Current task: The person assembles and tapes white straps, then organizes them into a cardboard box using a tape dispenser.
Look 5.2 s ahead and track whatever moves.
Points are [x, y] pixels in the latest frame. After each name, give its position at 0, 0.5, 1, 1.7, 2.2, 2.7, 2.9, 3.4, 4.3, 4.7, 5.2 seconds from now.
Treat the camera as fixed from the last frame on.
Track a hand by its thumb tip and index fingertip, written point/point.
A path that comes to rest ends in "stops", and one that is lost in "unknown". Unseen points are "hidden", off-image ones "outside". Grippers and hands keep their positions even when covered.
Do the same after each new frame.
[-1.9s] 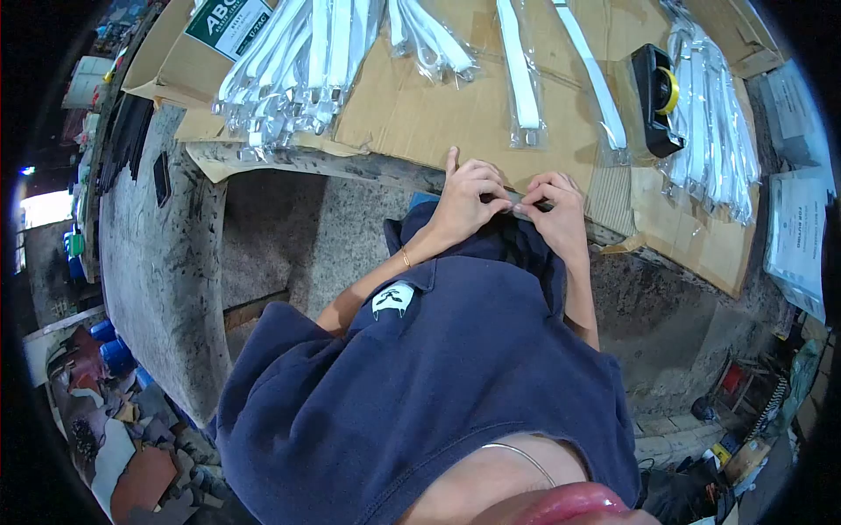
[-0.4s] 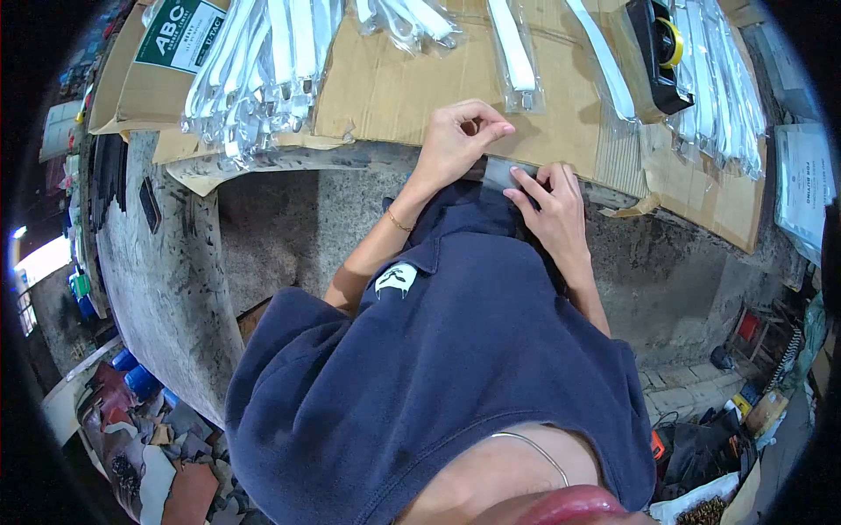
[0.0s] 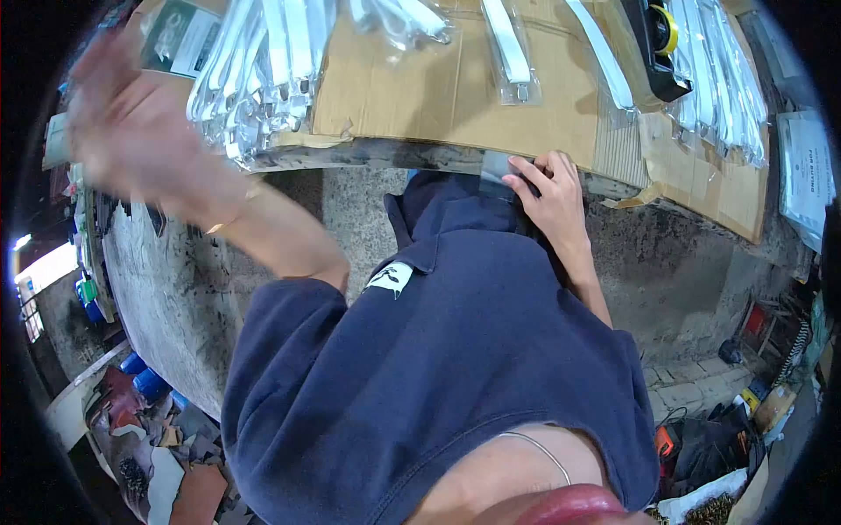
white Y-shaped suspenders with gray tag and black hook: [503, 35] [503, 35] [503, 35] [503, 35] [503, 35] [503, 35] outside outside hidden hidden hidden
clear plastic sleeve: [497, 169] [497, 170] [497, 169] [504, 169] outside outside outside outside outside outside outside
left hand: [100, 93]/[104, 65] [469, 149]/[471, 124] [462, 150]/[460, 136] [498, 110]/[474, 87] [563, 75]/[517, 16] outside outside outside outside outside outside
right hand: [510, 181]/[518, 162] [518, 187]/[520, 170] [513, 187]/[521, 166] [518, 184]/[519, 167] [522, 5]/outside outside outside outside outside outside outside

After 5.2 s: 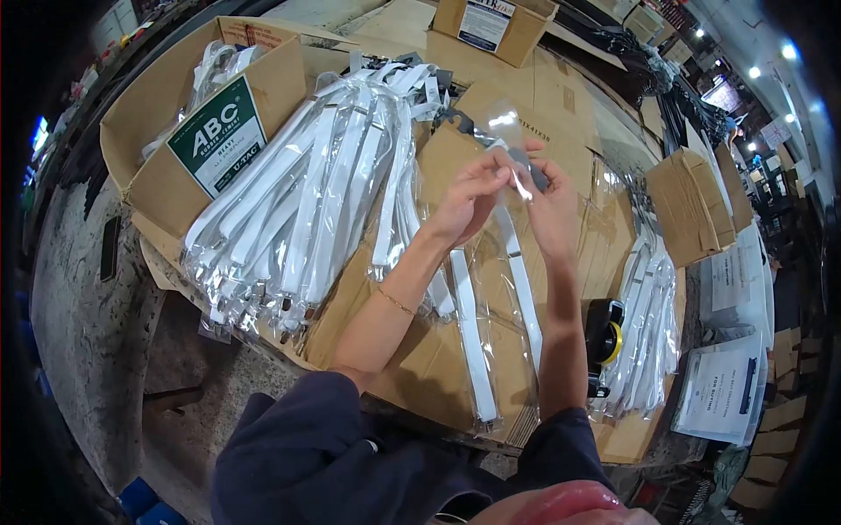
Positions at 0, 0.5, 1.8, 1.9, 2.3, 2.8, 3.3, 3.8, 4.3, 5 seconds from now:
white Y-shaped suspenders with gray tag and black hook: [497, 203] [499, 213] [509, 243] [509, 245] [510, 244] [508, 244] [510, 236] stops
clear plastic sleeve: [507, 144] [521, 162] [463, 132] [466, 134] [469, 137] [480, 149] [498, 151] [504, 149] [496, 143] [496, 146]
left hand: [502, 168]/[516, 178] [522, 183]/[522, 200] [464, 128]/[468, 135] [469, 131]/[473, 137] [478, 138]/[480, 146] [508, 160]/[505, 163] [534, 196]/[527, 204] [527, 181]/[520, 194] [524, 171]/[521, 187] [531, 192]/[530, 199]
right hand: [517, 172]/[517, 166] [525, 177]/[524, 157] [541, 228]/[542, 209] [539, 230]/[540, 212] [537, 234]/[540, 214] [536, 232]/[537, 212] [542, 215]/[557, 200] [537, 216]/[555, 179] [542, 211]/[547, 190] [549, 203]/[553, 192]

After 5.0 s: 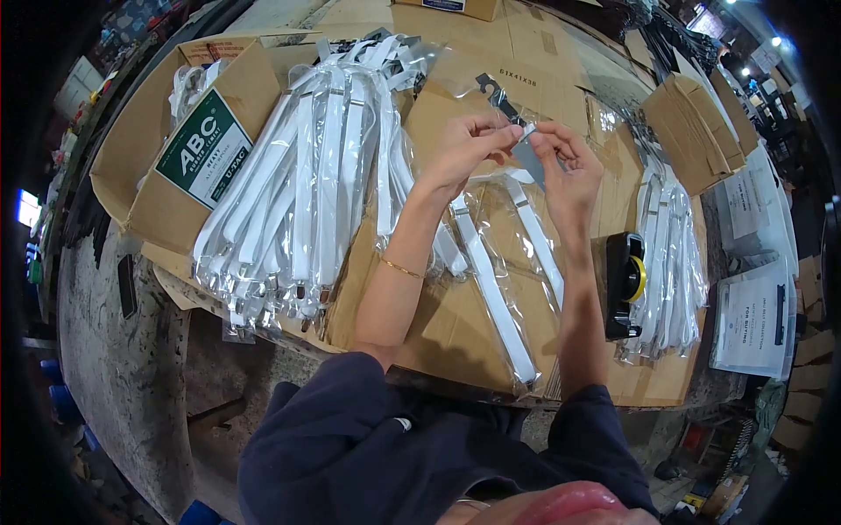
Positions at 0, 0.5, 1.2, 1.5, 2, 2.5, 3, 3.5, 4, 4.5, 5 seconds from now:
clear plastic sleeve: [470, 92] [471, 88] [465, 91] [452, 93] [460, 98] [465, 105] [474, 103] [476, 107] [478, 107] [478, 102] [486, 105]
left hand: [516, 130]/[517, 138] [499, 109]/[504, 122] [511, 131]/[499, 104] [493, 115]/[489, 107] [503, 126]/[494, 114] [509, 131]/[505, 123] [491, 110]/[495, 111] [496, 110]/[500, 112] [505, 120]/[512, 125] [512, 127]/[513, 127] [521, 139]/[518, 141]
right hand: [538, 138]/[539, 126] [529, 142]/[542, 124] [536, 147]/[546, 124] [539, 157]/[548, 122] [533, 160]/[541, 128] [541, 157]/[545, 135] [539, 160]/[541, 131] [536, 159]/[525, 134] [537, 157]/[530, 133] [541, 157]/[545, 132] [546, 149]/[549, 142]

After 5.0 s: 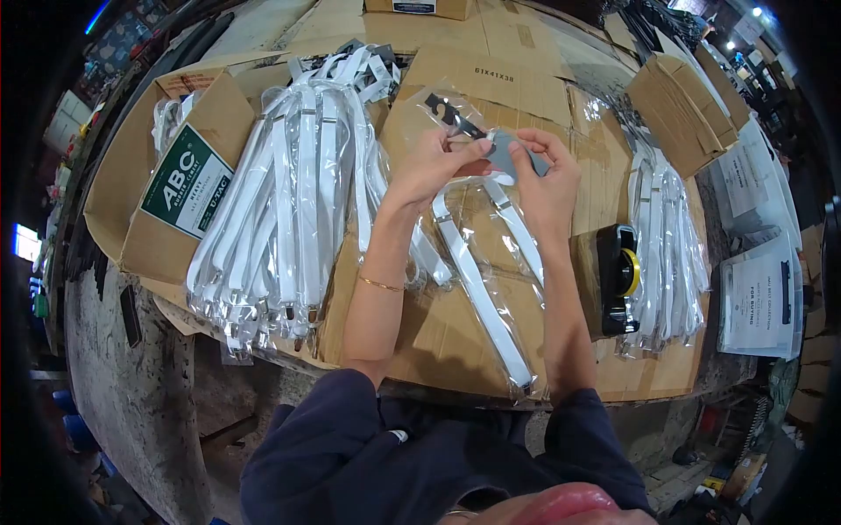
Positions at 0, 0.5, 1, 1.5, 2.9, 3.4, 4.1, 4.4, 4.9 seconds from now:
white Y-shaped suspenders with gray tag and black hook: [484, 179] [483, 176] [479, 172] [474, 173] [461, 163] [459, 160] [465, 166] [472, 171] [472, 170]
left hand: [487, 142]/[487, 143] [468, 123]/[485, 134] [474, 127]/[479, 127] [473, 126]/[467, 127] [464, 119]/[454, 111] [461, 116]/[447, 108] [463, 119]/[458, 116] [475, 127]/[478, 133] [483, 131]/[473, 122]
right hand: [516, 149]/[519, 141] [520, 145]/[525, 139] [510, 151]/[514, 142] [504, 148]/[507, 143] [510, 184]/[512, 179] [507, 144]/[506, 139] [503, 145]/[500, 142] [514, 142]/[515, 138] [511, 140]/[517, 139]

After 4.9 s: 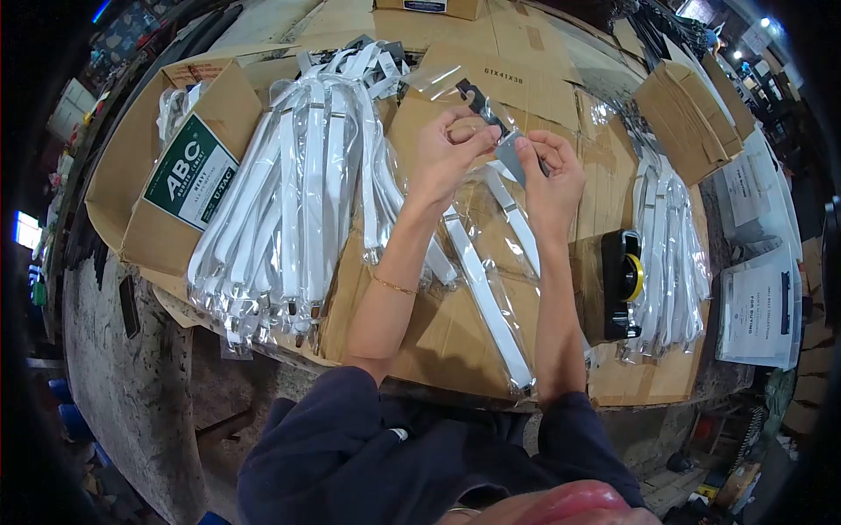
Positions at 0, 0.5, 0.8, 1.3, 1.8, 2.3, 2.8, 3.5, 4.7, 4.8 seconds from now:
white Y-shaped suspenders with gray tag and black hook: [482, 171] [485, 171] [484, 174] [489, 171] [491, 181] [484, 172] [474, 178] [469, 161] [485, 169] [490, 165]
clear plastic sleeve: [464, 96] [464, 104] [452, 105] [463, 99] [463, 84] [450, 85] [409, 96] [441, 124] [457, 138] [460, 134]
left hand: [496, 132]/[485, 122] [480, 125]/[482, 136] [474, 131]/[476, 137] [499, 144]/[491, 137] [490, 135]/[489, 123] [474, 137]/[476, 132] [432, 122]/[435, 119] [454, 135]/[456, 143] [481, 163]/[478, 163] [487, 160]/[483, 159]
right hand: [523, 142]/[528, 141] [522, 148]/[531, 145] [513, 147]/[525, 145] [523, 151]/[524, 141] [527, 168]/[521, 150] [486, 140]/[491, 126] [466, 167]/[462, 154] [478, 143]/[488, 121] [493, 153]/[484, 155] [502, 147]/[493, 149]

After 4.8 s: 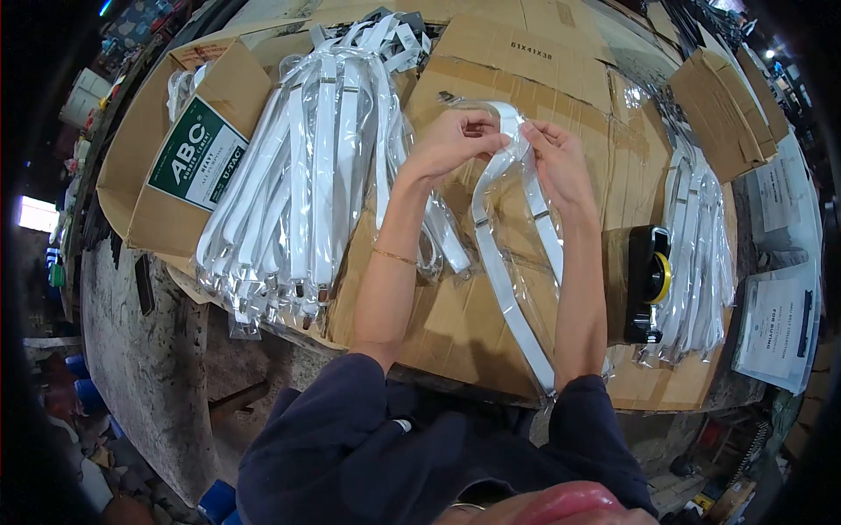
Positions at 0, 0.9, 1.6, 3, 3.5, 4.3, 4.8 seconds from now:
white Y-shaped suspenders with gray tag and black hook: [513, 146] [544, 155] [554, 147] [574, 158] [587, 162] [605, 171] [603, 181]
clear plastic sleeve: [480, 110] [544, 128] [555, 124] [576, 137] [585, 141] [603, 149] [604, 160]
left hand: [508, 141]/[505, 139] [539, 149]/[535, 149] [546, 143]/[540, 139] [568, 157]/[562, 157] [578, 165]/[573, 166] [601, 182]/[594, 184] [604, 196]/[598, 187]
right hand: [526, 127]/[516, 128] [557, 157]/[552, 152] [658, 322]/[651, 322] [651, 306]/[662, 290] [598, 173]/[605, 170] [611, 170]/[606, 161] [644, 181]/[607, 173]

